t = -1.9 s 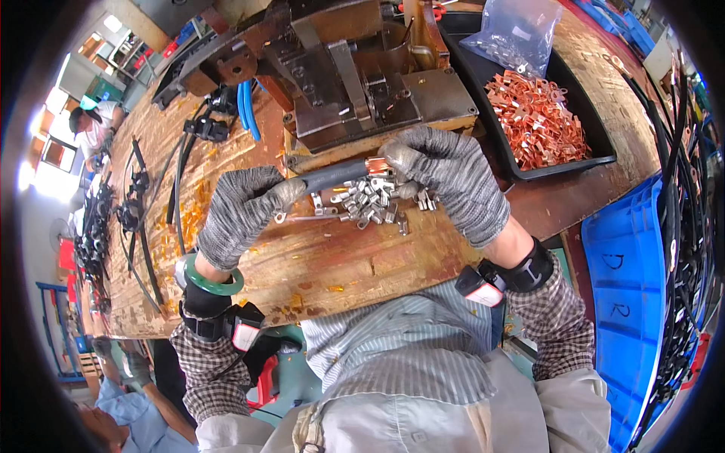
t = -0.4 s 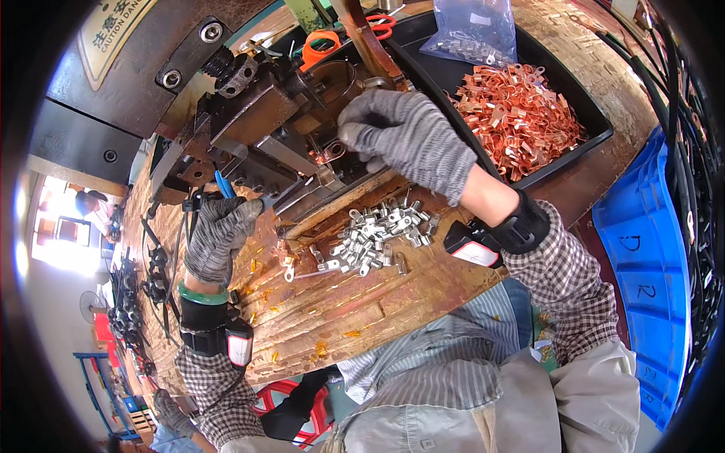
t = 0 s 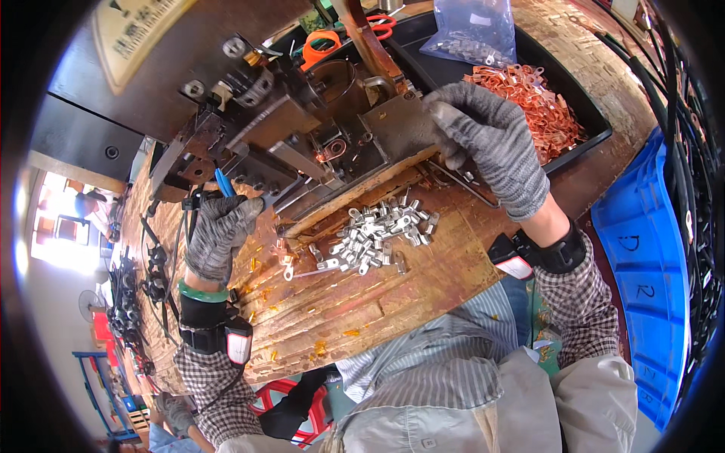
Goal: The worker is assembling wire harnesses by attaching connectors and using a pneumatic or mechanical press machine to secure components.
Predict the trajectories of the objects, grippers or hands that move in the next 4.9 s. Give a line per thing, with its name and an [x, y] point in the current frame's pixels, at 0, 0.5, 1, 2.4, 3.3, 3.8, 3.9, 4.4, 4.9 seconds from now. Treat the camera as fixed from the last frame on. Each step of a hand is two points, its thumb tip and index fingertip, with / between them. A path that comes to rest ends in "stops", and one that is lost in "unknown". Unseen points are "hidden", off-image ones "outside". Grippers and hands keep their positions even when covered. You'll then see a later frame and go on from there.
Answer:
black cable harness with round module: [283, 190] [346, 282] [311, 283] hidden hidden hidden hidden hidden hidden
copper ring lug: [332, 151] [430, 263] [475, 257] hidden hidden hidden hidden hidden hidden
black cable harness with round module: [193, 215] [193, 215] [193, 215] [193, 215] [193, 215] [193, 215] [193, 215] [195, 212] [195, 263]
left hand: [254, 204]/[253, 214] [329, 306]/[320, 282] [241, 303]/[228, 293] [412, 380]/[427, 342] [394, 379]/[402, 338] [287, 304]/[273, 278] [217, 251]/[199, 238] [204, 218]/[206, 200] [210, 249]/[210, 242]
right hand: [437, 109]/[431, 108] [383, 327]/[368, 297] [398, 288]/[389, 270] unknown

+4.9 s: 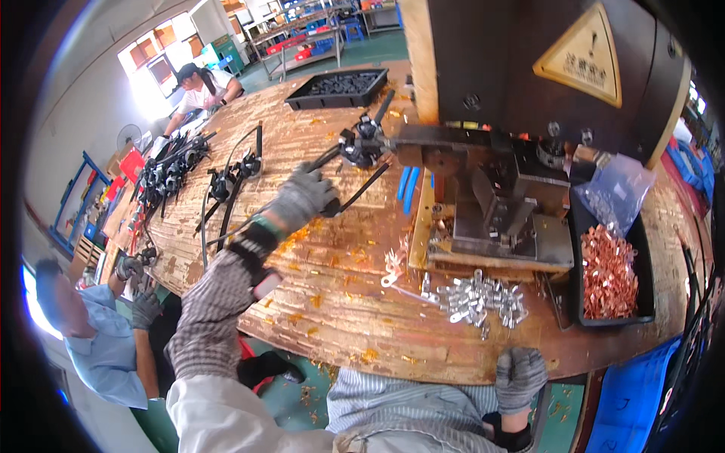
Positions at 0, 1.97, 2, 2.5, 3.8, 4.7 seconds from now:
black cable harness with round module: [326, 204] [412, 320] [412, 319] [407, 322] stops
left hand: [325, 202]/[329, 196] [436, 348]/[448, 328] [439, 344]/[452, 325] [452, 335]/[459, 317] [454, 335]/[459, 316] [454, 339]/[461, 323]
right hand: [504, 357]/[510, 355] [494, 334]/[498, 323] [495, 331]/[497, 319] [486, 335]/[481, 325] stops

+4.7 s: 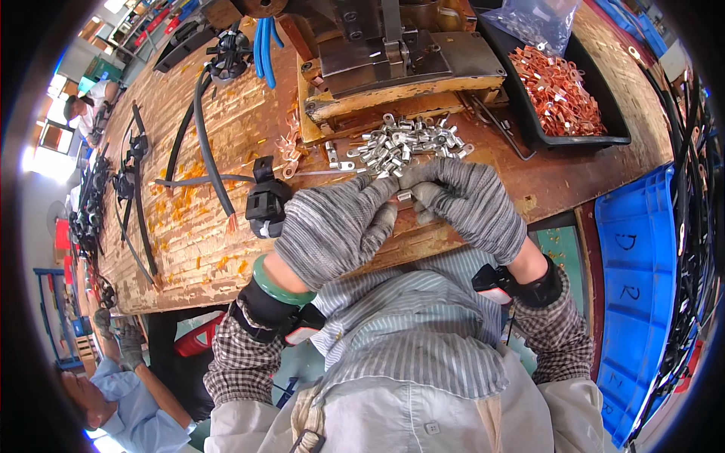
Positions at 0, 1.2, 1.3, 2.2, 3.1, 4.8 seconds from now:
black cable harness with round module: [267, 204] [277, 225] [274, 264] [234, 129] [241, 123] [216, 261]
silver ring lug: [404, 195] [419, 202] [441, 218] [398, 61] [390, 45] hidden
left hand: [387, 211]/[387, 188] [299, 247]/[267, 236] [299, 275]/[240, 265] [259, 135]/[223, 127] [256, 130]/[227, 125] [234, 345]/[243, 334]
right hand: [422, 191]/[408, 186] [431, 195]/[419, 194] [453, 208]/[437, 208] [426, 54]/[418, 48] [404, 40]/[403, 38] [276, 388]/[195, 386]

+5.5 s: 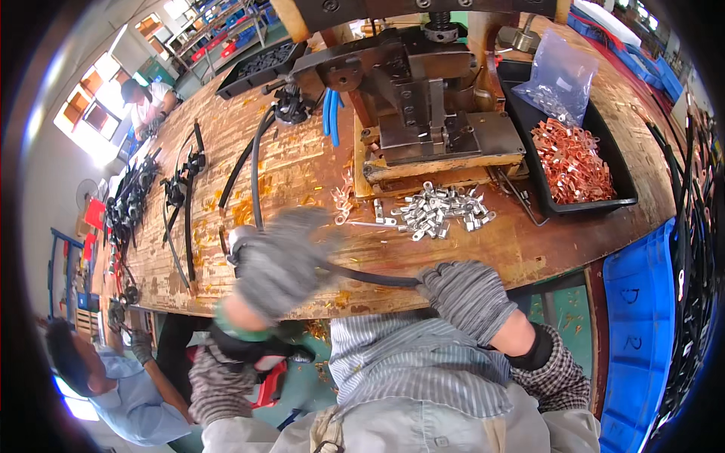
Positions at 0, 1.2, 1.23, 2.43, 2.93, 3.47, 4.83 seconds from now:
black cable harness with round module: [244, 247] [274, 262] [271, 260] [259, 258] [257, 262] [260, 263] [253, 247]
copper ring lug: hidden hidden hidden hidden [541, 158] [455, 224] [437, 168]
left hand: [335, 273]/[338, 235] [425, 304]/[428, 291] [424, 294]/[426, 280] [422, 239]/[432, 215] [433, 232]/[438, 211] [427, 237]/[429, 217] [366, 195]/[362, 197]
right hand: [427, 296]/[429, 283] [476, 317]/[473, 307] [489, 301]/[482, 292] [565, 158]/[566, 140] [554, 168]/[550, 162] [474, 225]/[463, 218] [455, 167]/[451, 164]

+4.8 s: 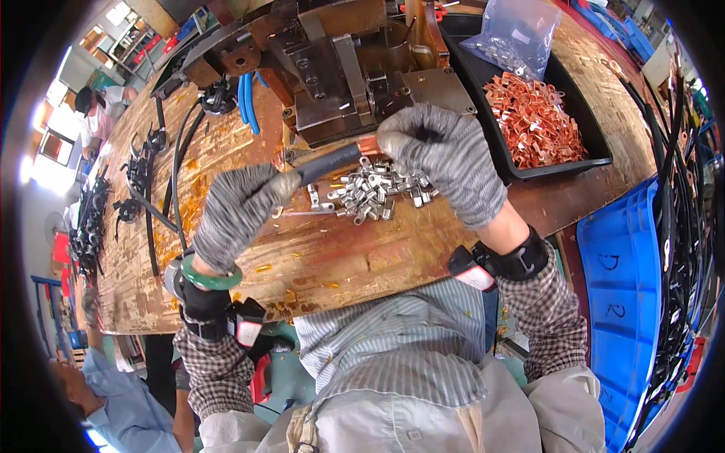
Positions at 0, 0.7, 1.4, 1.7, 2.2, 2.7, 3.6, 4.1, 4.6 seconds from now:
black cable harness with round module: [179, 275] [297, 127] [302, 123] [297, 126] [297, 150] [184, 266] [631, 273] hidden hidden
copper ring lug: [369, 145] [367, 99] [368, 90] [361, 94] [360, 119] [442, 213] hidden hidden hidden
left hand: [291, 189]/[290, 189] [269, 154]/[282, 140] [274, 141]/[276, 144] [276, 140]/[276, 143] [282, 165]/[280, 172] [208, 259]/[181, 240] [340, 355]/[346, 293] [349, 335]/[363, 306] [267, 218]/[256, 193]
right hand: [390, 142]/[387, 138] [388, 85]/[378, 79] [385, 79]/[379, 74] [431, 66]/[427, 64] [457, 138]/[447, 126] [371, 227]/[362, 219] [678, 264]/[652, 247] unknown

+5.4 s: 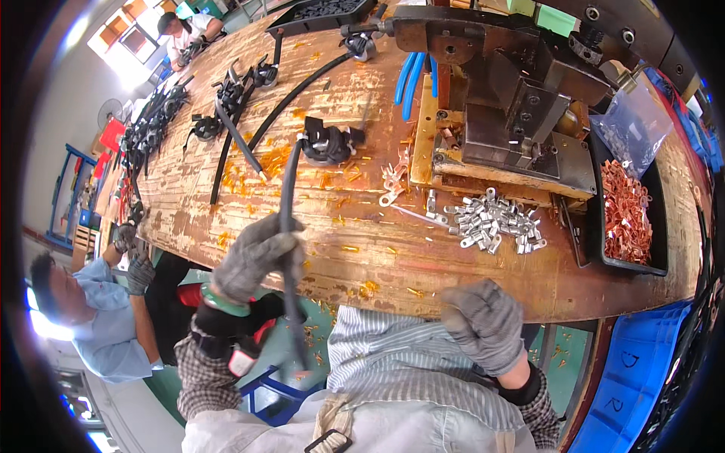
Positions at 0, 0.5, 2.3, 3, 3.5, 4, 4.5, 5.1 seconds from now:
black cable harness with round module: [326, 143] [336, 192] [353, 227] [356, 230] [361, 235] [358, 232] [354, 230] [358, 236]
silver ring lug: hidden hidden hidden [479, 257] [463, 254] [463, 252] [463, 255] [448, 262]
left hand: [291, 233]/[299, 225] [321, 186]/[344, 167] [434, 255]/[445, 236] [433, 260]/[443, 245] [437, 262]/[446, 244] [445, 263]/[450, 237] [445, 264]/[450, 239] [298, 227]/[292, 236]
right hand: [445, 316]/[453, 296] [400, 293]/[396, 263] [498, 260]/[487, 236] [488, 261]/[486, 250] [474, 261]/[466, 245] [477, 257]/[464, 242] [475, 258]/[466, 246] [460, 269]/[457, 259]

